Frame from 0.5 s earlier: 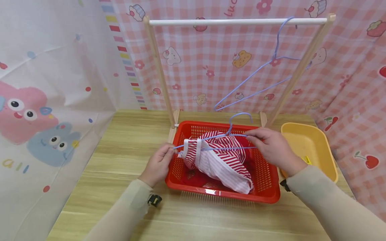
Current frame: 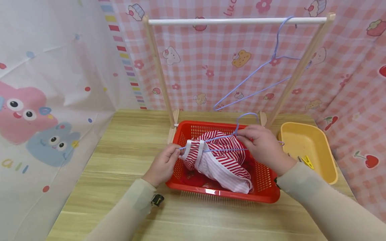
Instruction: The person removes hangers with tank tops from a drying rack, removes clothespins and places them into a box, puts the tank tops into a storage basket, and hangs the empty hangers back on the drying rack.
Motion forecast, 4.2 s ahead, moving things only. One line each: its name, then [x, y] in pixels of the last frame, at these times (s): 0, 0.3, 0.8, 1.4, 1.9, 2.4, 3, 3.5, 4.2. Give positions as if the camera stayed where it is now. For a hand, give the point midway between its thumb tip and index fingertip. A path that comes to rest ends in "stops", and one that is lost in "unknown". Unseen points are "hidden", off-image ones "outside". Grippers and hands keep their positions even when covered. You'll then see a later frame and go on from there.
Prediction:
light purple wire hanger: [234, 141] [235, 141] [236, 142] [235, 143] [234, 141] [236, 140] [242, 138] [247, 136] [252, 133]
left hand: [182, 150] [186, 148] [193, 145] [192, 153] [192, 155] [193, 156] [191, 157] [191, 156] [191, 153]
right hand: [233, 136] [230, 135] [232, 136] [232, 136] [231, 133] [230, 134] [235, 130] [241, 129] [246, 125]

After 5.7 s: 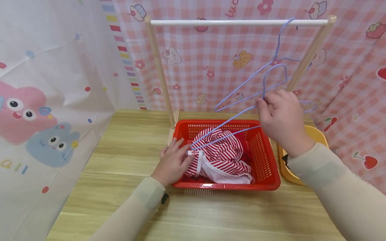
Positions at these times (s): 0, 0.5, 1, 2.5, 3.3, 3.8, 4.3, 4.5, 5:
light purple wire hanger: [261, 114] [252, 95] [235, 86] [215, 63] [227, 63] [229, 65] [232, 70] stops
right hand: [258, 107] [250, 89] [230, 73] [210, 51] [222, 51] [226, 54] [228, 59] [229, 60] [230, 63]

